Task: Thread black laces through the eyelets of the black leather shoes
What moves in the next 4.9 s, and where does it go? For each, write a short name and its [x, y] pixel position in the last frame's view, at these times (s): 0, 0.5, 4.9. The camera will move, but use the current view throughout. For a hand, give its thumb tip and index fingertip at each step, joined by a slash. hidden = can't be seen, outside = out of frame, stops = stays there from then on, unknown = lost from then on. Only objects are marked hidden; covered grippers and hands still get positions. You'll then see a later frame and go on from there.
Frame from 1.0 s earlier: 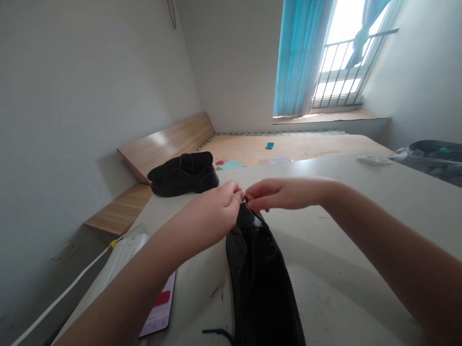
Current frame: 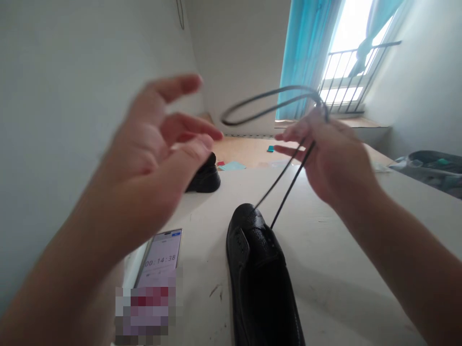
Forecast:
black leather shoe: [261, 279] [262, 280] [264, 308]
black shoelace: [278, 104] [258, 171] [305, 237]
left hand: [207, 135]/[202, 83] [253, 226]/[257, 230] [233, 256]/[248, 248]
right hand: [304, 108]/[303, 133] [262, 168]/[259, 176] [252, 274]/[242, 270]

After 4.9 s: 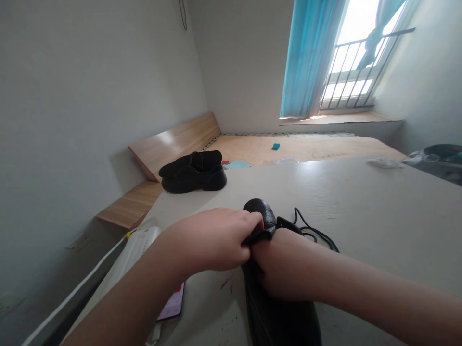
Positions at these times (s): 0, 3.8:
black leather shoe: [274, 300] [280, 317]
black shoelace: [314, 231] [320, 249]
left hand: [244, 249]/[258, 242] [291, 286]/[267, 265]
right hand: [262, 267]/[251, 264] [278, 221]/[284, 221]

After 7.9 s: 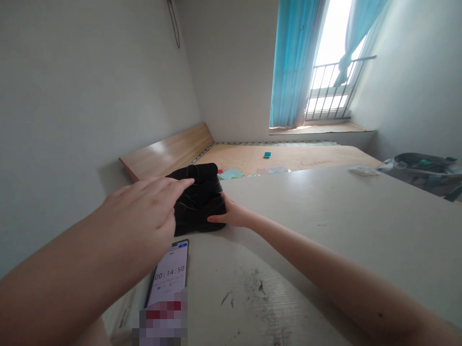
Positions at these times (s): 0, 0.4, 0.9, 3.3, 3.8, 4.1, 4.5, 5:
black leather shoe: [195, 218] [181, 217] stops
black leather shoe: [206, 189] [206, 189] [203, 188] [280, 283] [279, 277] [282, 293] [280, 297] [272, 279]
black shoelace: hidden hidden hidden [365, 205] [337, 229] [346, 232] [357, 232] [357, 232]
black insole: [195, 195] [173, 195] stops
black insole: [195, 171] [195, 171] [197, 172] [290, 232] [290, 232] [290, 232] [277, 223] [270, 209]
left hand: [176, 199]/[187, 182] [165, 200]/[181, 181] [168, 198]/[184, 184] [262, 271]/[258, 234] [247, 238]/[253, 242] [255, 225]/[254, 232] [247, 233]/[253, 242] [246, 243]/[255, 244]
right hand: [208, 214]/[212, 197] [211, 192]/[213, 186] [214, 187]/[216, 180] outside/[391, 118] [350, 226]/[335, 219] [355, 218]/[345, 212] [271, 233]/[278, 215] [280, 222]/[279, 221]

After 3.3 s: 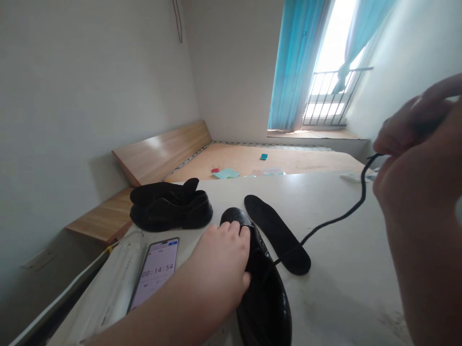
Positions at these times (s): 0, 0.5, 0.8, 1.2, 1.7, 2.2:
black leather shoe: [261, 284] [260, 277] [258, 293] [258, 297] [254, 280] [254, 275]
black shoelace: [346, 211] [324, 233] [332, 236] [341, 236] stops
black insole: [278, 234] [278, 234] [278, 234] [267, 224] [261, 210] [259, 211]
left hand: [249, 271]/[248, 234] [236, 238]/[242, 242] [245, 226]/[243, 232] [237, 234]/[242, 242] [235, 243]/[244, 245] [235, 242]/[246, 246]
right hand: outside/[376, 130] [337, 230]/[323, 223] [342, 223]/[333, 216] [261, 234]/[269, 216] [271, 223]/[270, 223] [272, 223]/[269, 222]

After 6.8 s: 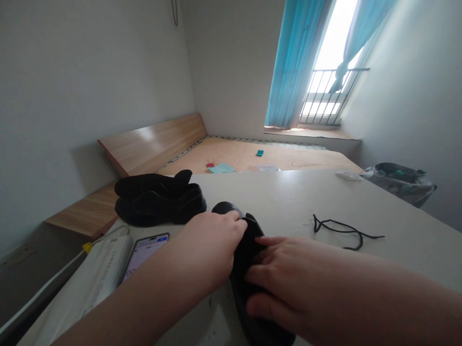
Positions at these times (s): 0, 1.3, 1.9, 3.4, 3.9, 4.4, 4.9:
black leather shoe: [247, 264] [261, 258] [272, 278] [256, 269] [256, 269] [259, 270] [259, 266]
black shoelace: [343, 232] [343, 232] [325, 238] [156, 135] [253, 185] [254, 203] [260, 210]
left hand: [232, 240]/[242, 240] [258, 263]/[256, 256] [263, 277]/[265, 277] unknown
right hand: [250, 300]/[261, 301] [264, 334]/[276, 340] [319, 228]/[324, 232] [295, 165]/[289, 172] [262, 169]/[264, 178] [252, 184]/[266, 203] [258, 222]/[259, 226]

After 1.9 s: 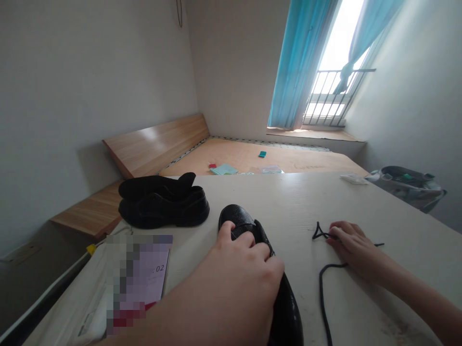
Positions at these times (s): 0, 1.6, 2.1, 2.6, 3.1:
black leather shoe: [278, 288] [261, 278] [261, 278] [264, 279] [264, 275]
black shoelace: [331, 245] [160, 137] [258, 191] [259, 209] [265, 216]
right hand: [325, 235]/[330, 238] [299, 169]/[294, 176] [267, 174]/[269, 182] [258, 190]/[271, 209] [263, 229]/[263, 232]

